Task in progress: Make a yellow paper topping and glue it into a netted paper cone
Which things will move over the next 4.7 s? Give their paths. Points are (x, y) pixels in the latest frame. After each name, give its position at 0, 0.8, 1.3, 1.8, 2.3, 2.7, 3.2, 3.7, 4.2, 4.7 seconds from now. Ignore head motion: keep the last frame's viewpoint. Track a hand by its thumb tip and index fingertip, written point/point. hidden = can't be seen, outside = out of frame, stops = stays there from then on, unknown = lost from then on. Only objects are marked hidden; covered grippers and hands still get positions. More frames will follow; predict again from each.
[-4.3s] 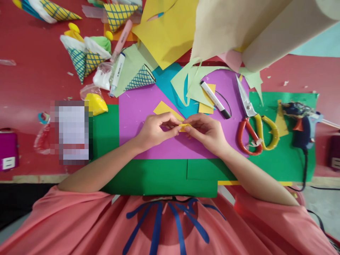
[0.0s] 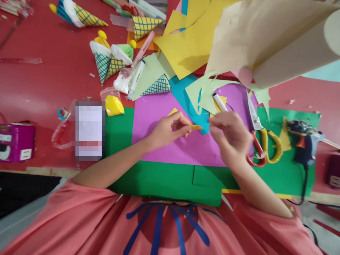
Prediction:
left hand: (193, 129)/(186, 129) (196, 131)/(188, 129) (195, 134)/(186, 133) (194, 125)/(189, 121) (195, 133)/(195, 124) (196, 136)/(193, 125) (194, 132)/(192, 124) (193, 130)/(191, 127) (193, 133)/(189, 132) (194, 136)/(194, 119)

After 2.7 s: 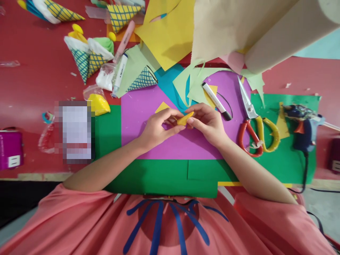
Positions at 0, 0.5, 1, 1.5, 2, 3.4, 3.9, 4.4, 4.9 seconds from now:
left hand: (185, 128)/(182, 118) (182, 125)/(181, 117) (181, 122)/(179, 120) (181, 126)/(177, 125) (183, 129)/(182, 111) (179, 121)/(179, 111) (181, 125)/(179, 113) (182, 126)/(183, 117) (178, 121)/(176, 116)
right hand: (187, 120)/(186, 113) (187, 120)/(183, 112) (187, 119)/(184, 115) (183, 127)/(181, 121) (186, 123)/(185, 121) (189, 120)/(188, 111) (188, 117)/(190, 112) (188, 119)/(188, 113) (185, 123)/(184, 117)

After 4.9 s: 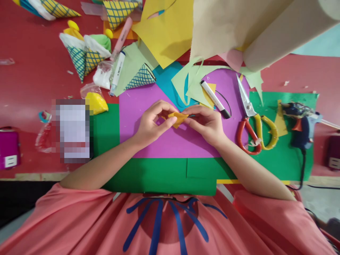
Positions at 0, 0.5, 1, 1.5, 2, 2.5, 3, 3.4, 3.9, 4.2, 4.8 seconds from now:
right hand: (184, 121)/(182, 115) (186, 123)/(182, 124) (185, 122)/(184, 117) (185, 119)/(184, 117) (184, 123)/(185, 121) (178, 124)/(181, 120) (183, 120)/(183, 118) (188, 115)/(188, 112) (186, 118)/(186, 110) (185, 119)/(187, 110) (185, 119)/(185, 118)

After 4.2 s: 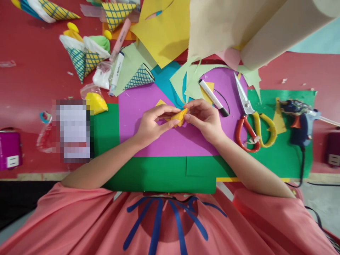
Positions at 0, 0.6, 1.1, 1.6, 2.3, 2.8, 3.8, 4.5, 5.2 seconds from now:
folded yellow paper topping: (180, 117) (179, 123) (179, 123) (180, 118) (180, 119) (180, 120) (181, 118) (178, 116) (177, 109)
left hand: (179, 123)/(179, 111) (178, 119)/(177, 114) (177, 118)/(175, 113) (180, 123)/(176, 114) (180, 123)/(179, 114) (179, 123)/(176, 118) (173, 119)/(178, 117) (171, 115)/(174, 114) (171, 115)/(170, 108)
right hand: (184, 117)/(185, 109) (183, 117)/(183, 116) (183, 119)/(183, 118) (189, 116)/(187, 116) (189, 117)/(186, 119) (188, 118)/(184, 121) (191, 113)/(189, 109) (179, 123)/(181, 119) (180, 122)/(179, 120)

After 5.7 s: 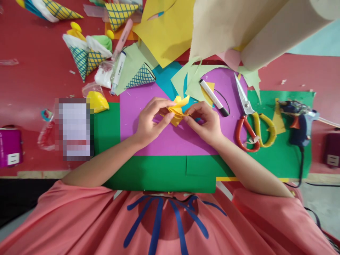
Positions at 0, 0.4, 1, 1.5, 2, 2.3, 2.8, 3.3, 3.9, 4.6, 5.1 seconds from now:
folded yellow paper topping: (178, 108) (178, 110) (176, 110) (181, 116) (180, 115) (182, 119) (177, 110) (178, 110) (178, 112) (179, 113) (179, 122)
left hand: (173, 115)/(174, 105) (171, 110)/(169, 109) (170, 110)/(167, 108) (175, 117)/(175, 119) (174, 118)/(175, 121) (175, 122)/(177, 125) (170, 109)/(167, 109) (171, 109)/(171, 108) (174, 115)/(175, 106) (174, 114)/(176, 105) (176, 119)/(177, 119)
right hand: (183, 118)/(188, 116) (183, 119)/(186, 114) (178, 121)/(185, 117) (185, 113)/(191, 115) (185, 114)/(188, 112) (189, 108)/(192, 111) (184, 116)/(181, 118) (181, 121)/(182, 121) (188, 112)/(190, 113) (182, 118)/(185, 118) (185, 110)/(188, 114)

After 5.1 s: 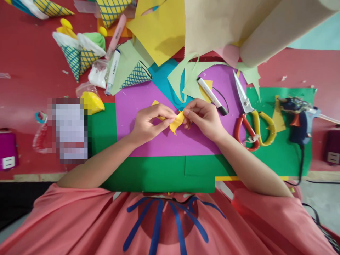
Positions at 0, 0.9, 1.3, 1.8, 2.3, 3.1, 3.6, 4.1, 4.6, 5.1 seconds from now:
folded yellow paper topping: (177, 122) (178, 110) (174, 115) (173, 117) (178, 112) (183, 101) (177, 98) stops
pale green netted paper cone: (138, 75) (138, 75) (138, 75) (138, 75) (138, 75) (175, 118) (171, 112) (173, 115) (172, 116) (166, 107)
blue hot glue gun: (301, 116) (301, 116) (301, 116) (301, 116) (301, 116) (301, 116) (301, 116) (312, 106) (255, 110) (215, 101)
left hand: (173, 120)/(174, 119) (171, 114)/(174, 105) (179, 123)/(185, 108) (179, 121)/(175, 118) (151, 90)/(137, 58) (180, 127)/(176, 112) (176, 119)/(172, 105) (176, 124)/(173, 112) (179, 124)/(172, 111) (173, 114)/(170, 103)
right hand: (182, 110)/(186, 113) (191, 109)/(187, 106) (180, 119)/(179, 116) (182, 116)/(180, 117) (186, 114)/(183, 110) (196, 102)/(194, 95) unknown

